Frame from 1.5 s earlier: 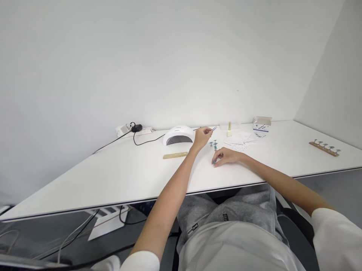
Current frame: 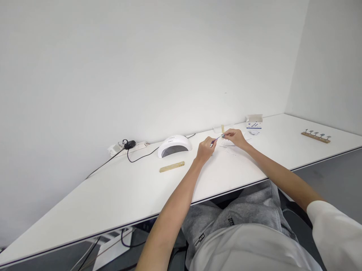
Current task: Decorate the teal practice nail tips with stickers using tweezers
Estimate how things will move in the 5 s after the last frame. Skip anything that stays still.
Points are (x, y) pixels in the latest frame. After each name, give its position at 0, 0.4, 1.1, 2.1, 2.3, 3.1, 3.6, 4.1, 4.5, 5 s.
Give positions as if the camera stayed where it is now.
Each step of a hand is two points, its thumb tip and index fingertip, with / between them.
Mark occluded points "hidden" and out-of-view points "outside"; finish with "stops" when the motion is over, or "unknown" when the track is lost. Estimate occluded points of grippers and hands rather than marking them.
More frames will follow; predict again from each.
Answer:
purple tweezers: (215, 140) (215, 141) (215, 141) (215, 140) (215, 140) (215, 140) (204, 140) (204, 134) (207, 135) (208, 136)
left hand: (216, 140)/(216, 142) (216, 140)/(217, 143) (216, 140)/(216, 142) (216, 140)/(216, 143) (216, 140)/(216, 143) (215, 139)/(216, 142) (206, 132)/(204, 133) (202, 128)/(200, 132) (205, 130)/(202, 132) (207, 130)/(204, 133)

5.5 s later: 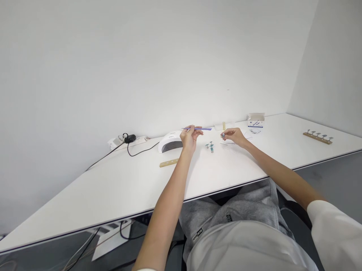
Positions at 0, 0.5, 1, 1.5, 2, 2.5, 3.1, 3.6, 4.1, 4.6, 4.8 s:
purple tweezers: (197, 128) (204, 129) stops
left hand: (195, 123)/(193, 127) (201, 123)/(199, 127) (206, 125)/(203, 127) (205, 124)/(201, 127) (207, 125)/(204, 128) (209, 126)/(206, 128) (206, 124)/(203, 127) (207, 124)/(203, 127) (205, 124)/(202, 127) stops

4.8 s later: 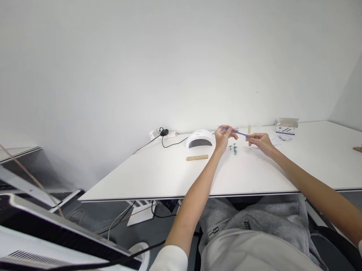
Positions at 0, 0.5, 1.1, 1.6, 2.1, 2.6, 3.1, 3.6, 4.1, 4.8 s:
purple tweezers: (234, 131) (232, 131) (234, 131) (227, 129) stops
teal nail tip on a small stand: (248, 139) (248, 138) (248, 138) (247, 140) (243, 148) (237, 159) (236, 164) stops
right hand: (246, 140)/(247, 138) (246, 140)/(247, 139) (246, 140)/(247, 139) (246, 141)/(247, 140) (242, 150)/(242, 149) (237, 162)/(237, 160) (238, 168)/(235, 166) (244, 159)/(240, 156) (261, 145)/(264, 145) (259, 152)/(255, 142)

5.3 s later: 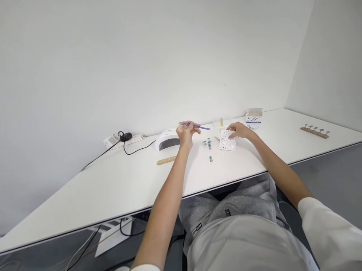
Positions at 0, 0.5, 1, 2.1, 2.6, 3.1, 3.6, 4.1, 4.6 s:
purple tweezers: (195, 126) (195, 127) (195, 126) (195, 126) (195, 126) (195, 126) (195, 126) (194, 132) (200, 133)
sticker sheet with dark designs: (227, 140) (237, 127) hidden hidden hidden hidden hidden hidden hidden
white sticker sheet with pale designs: hidden (224, 138) (224, 138) (224, 138) (224, 138) (226, 141) (226, 141) (226, 137) (221, 127)
right hand: (229, 138)/(227, 133) (238, 122)/(239, 118) (231, 134)/(231, 124) (240, 120)/(236, 117) (236, 140)/(227, 138) (224, 141)/(221, 138) (223, 145)/(224, 139) (225, 132)/(227, 133) (222, 129)/(222, 125)

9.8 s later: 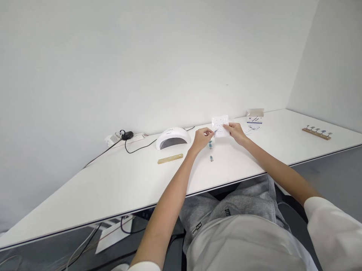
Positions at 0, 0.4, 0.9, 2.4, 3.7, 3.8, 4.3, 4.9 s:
teal nail tip on a small stand: (212, 159) (212, 159) (212, 159) (212, 159) (214, 147) (217, 140) (222, 130) (223, 130)
right hand: (222, 124)/(225, 129) (221, 125)/(223, 130) (221, 125)/(223, 131) (230, 135)/(229, 129) (214, 148)/(214, 147) (216, 142)/(217, 141) (221, 131)/(222, 131) (221, 130)/(221, 130)

